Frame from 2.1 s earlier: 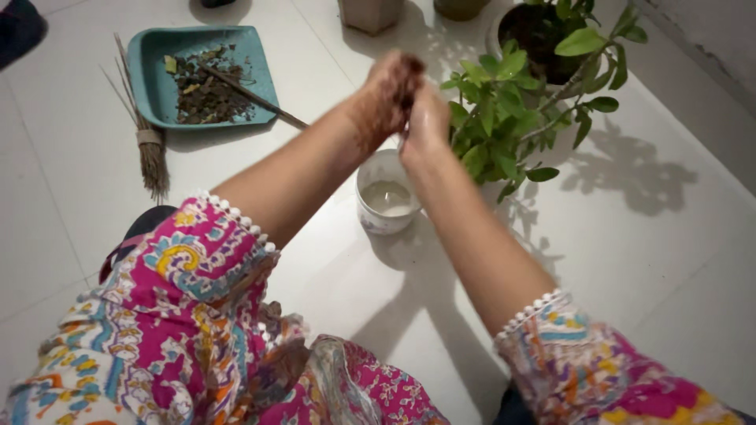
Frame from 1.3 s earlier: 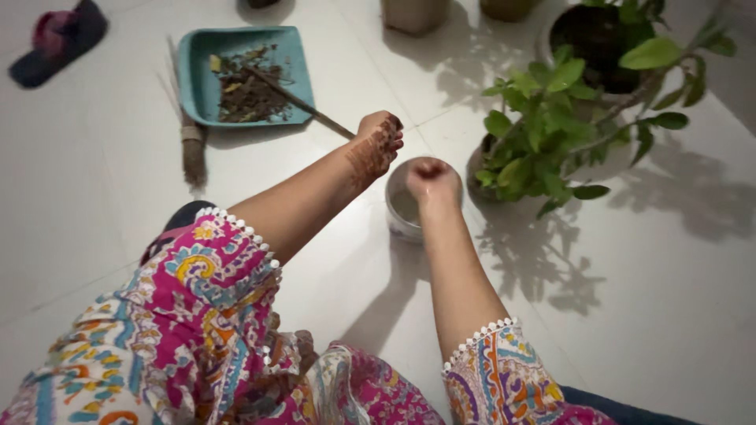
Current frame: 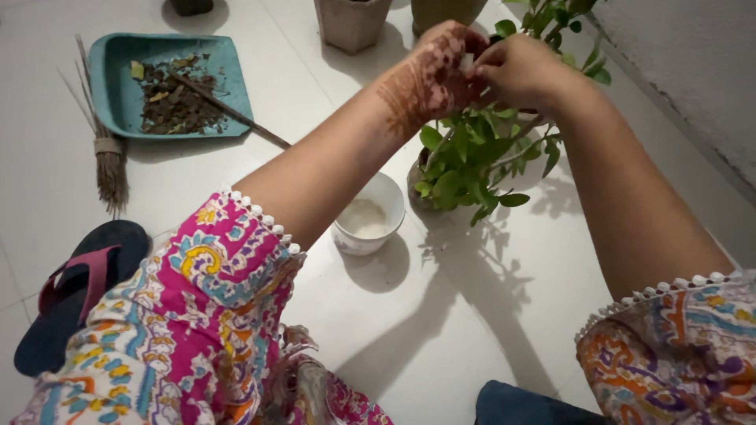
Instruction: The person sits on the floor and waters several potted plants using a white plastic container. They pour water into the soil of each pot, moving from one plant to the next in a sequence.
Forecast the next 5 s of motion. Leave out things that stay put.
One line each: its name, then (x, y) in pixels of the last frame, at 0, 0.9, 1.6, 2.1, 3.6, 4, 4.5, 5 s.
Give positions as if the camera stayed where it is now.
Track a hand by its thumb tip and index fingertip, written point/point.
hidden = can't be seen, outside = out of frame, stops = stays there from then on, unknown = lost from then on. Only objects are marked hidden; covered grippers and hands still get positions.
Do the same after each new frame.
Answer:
white plastic container with purple print: (369, 217) (369, 217) (369, 217) (369, 217) (352, 182) (313, 66) outside (422, 39)
left hand: (474, 32)/(487, 40) (340, 80)/(346, 85) (346, 112)/(357, 115) (510, 49)/(506, 59) (337, 74)/(368, 53) (295, 112)/(306, 39) (383, 9)/outside (391, 100)/(399, 41)
right hand: (476, 72)/(469, 76) (358, 163)/(354, 165) (382, 136)/(388, 143) (490, 18)/(486, 32) (352, 204)/(346, 193) (332, 88)/(329, 78) outside (415, 37)/(410, 25)

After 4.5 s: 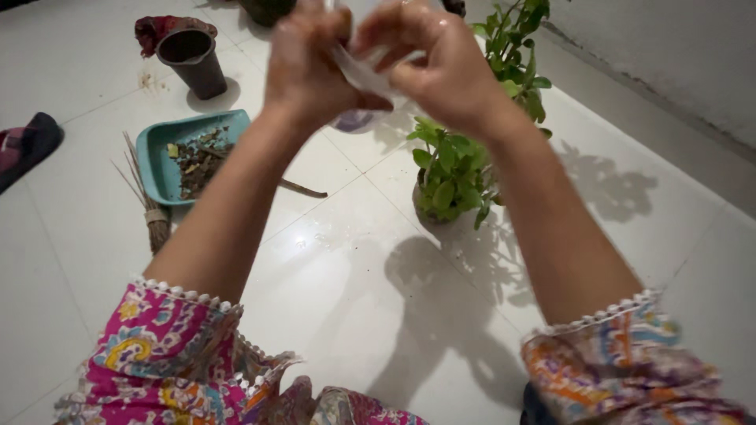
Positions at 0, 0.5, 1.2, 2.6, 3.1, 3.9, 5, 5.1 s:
white plastic container with purple print: (360, 80) (424, 110) (399, 100) (405, 85) (411, 96) (423, 110) (448, 64) (452, 57)
left hand: (390, 102)/(371, 36) (404, 165)/(404, 119) (410, 147)/(389, 96) (418, 134)/(403, 96) (422, 140)/(406, 103) (429, 153)/(416, 127) (436, 116)/(433, 102) (440, 109)/(435, 95)
right hand: (392, 71)/(370, 32) (415, 108)/(410, 100) (509, 93)/(516, 83) (491, 60)/(501, 61) (481, 102)/(468, 100) (452, 102)/(451, 79) (431, 122)/(428, 123) (427, 121)/(425, 122)

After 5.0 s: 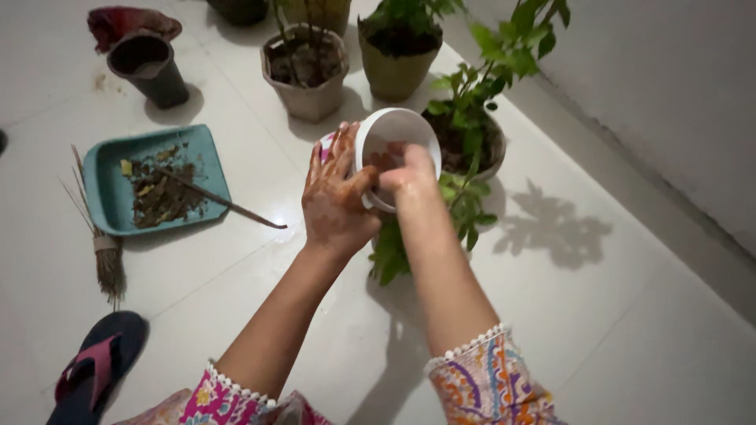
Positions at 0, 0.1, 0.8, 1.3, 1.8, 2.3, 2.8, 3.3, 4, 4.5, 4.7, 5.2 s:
white plastic container with purple print: (384, 156) (386, 151) (416, 110) (419, 116) (411, 119) (406, 125) (370, 130) (354, 113) (373, 102) (327, 101) (356, 93) (380, 78)
left hand: (378, 195)/(373, 182) (382, 189)/(375, 176) (409, 158)/(410, 145) (424, 162)/(426, 144) (428, 159)/(427, 143) (432, 160)/(405, 122) (401, 173)/(366, 140) (388, 158)/(355, 112) (387, 147)/(361, 87) (355, 146)/(326, 98) (378, 146)/(349, 83) (398, 130)/(373, 69)
right hand: (394, 152)/(392, 152) (389, 151)/(387, 152) (402, 90)/(400, 93) (407, 51)/(411, 57) (403, 61)/(409, 66) outside outside (429, 2)/outside (376, 28)/(372, 49) (414, 5)/(412, 2) (361, 27)/(356, 21) outside/(401, 0)

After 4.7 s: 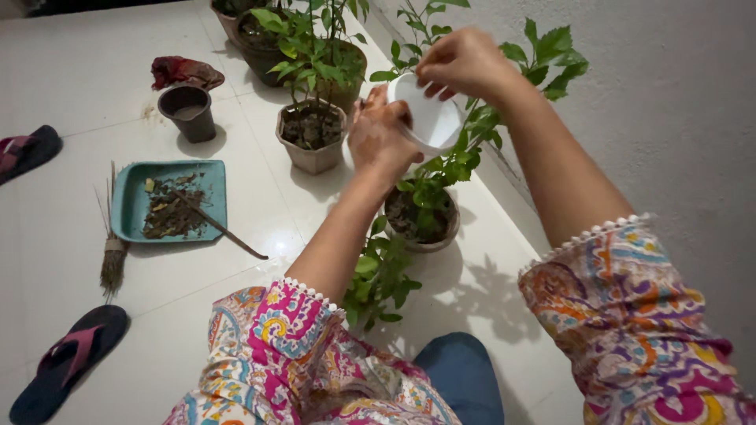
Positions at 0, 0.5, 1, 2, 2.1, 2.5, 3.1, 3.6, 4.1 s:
white plastic container with purple print: (416, 118) (437, 107) (417, 114) (412, 127) (407, 121) (408, 118) (400, 125) (374, 129) (419, 119)
left hand: (425, 155)/(412, 111) (442, 142)/(433, 101) (427, 143)/(417, 109) (420, 156)/(406, 127) (414, 152)/(401, 126) (413, 151)/(397, 126) (406, 160)/(392, 135) (377, 157)/(364, 127) (419, 128)/(409, 103)
right hand: (425, 79)/(420, 77) (449, 59)/(444, 73) (483, 36)/(475, 36) (493, 71)/(498, 71) (491, 85)/(494, 84) (481, 96)/(479, 98) (504, 126)/(492, 135) (531, 111)/(509, 116) (535, 108)/(519, 102)

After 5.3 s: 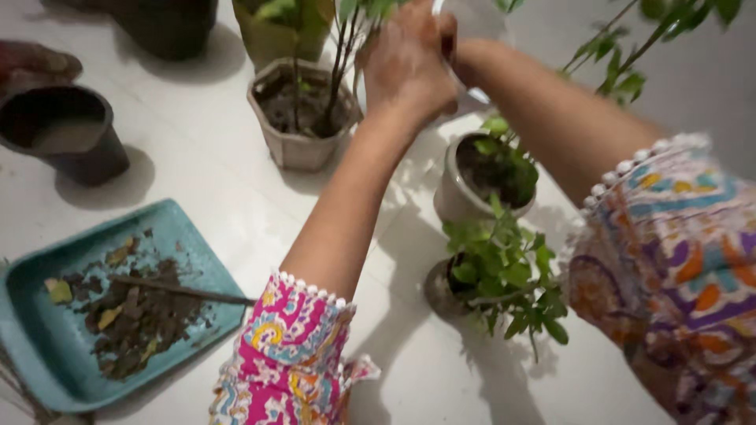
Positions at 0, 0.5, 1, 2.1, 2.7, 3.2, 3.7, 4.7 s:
white plastic container with purple print: (461, 59) (422, 113) (390, 158) outside outside outside outside hidden

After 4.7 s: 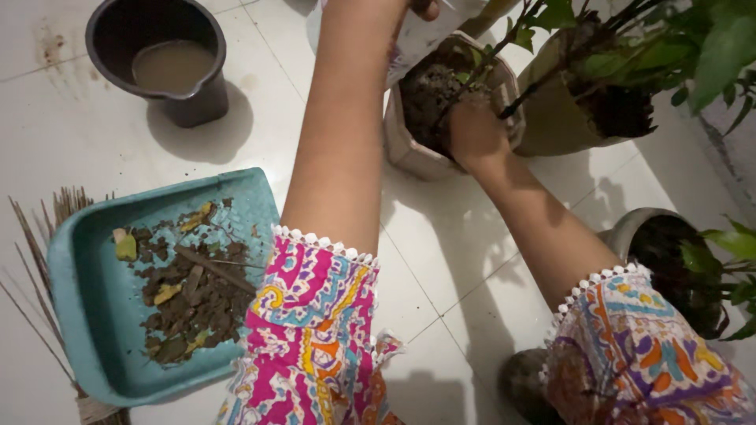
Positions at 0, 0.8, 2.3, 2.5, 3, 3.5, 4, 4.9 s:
white plastic container with purple print: hidden hidden outside outside outside hidden hidden (752, 199)
right hand: (457, 134)/(461, 128) (267, 217)/(239, 192) outside outside outside unknown

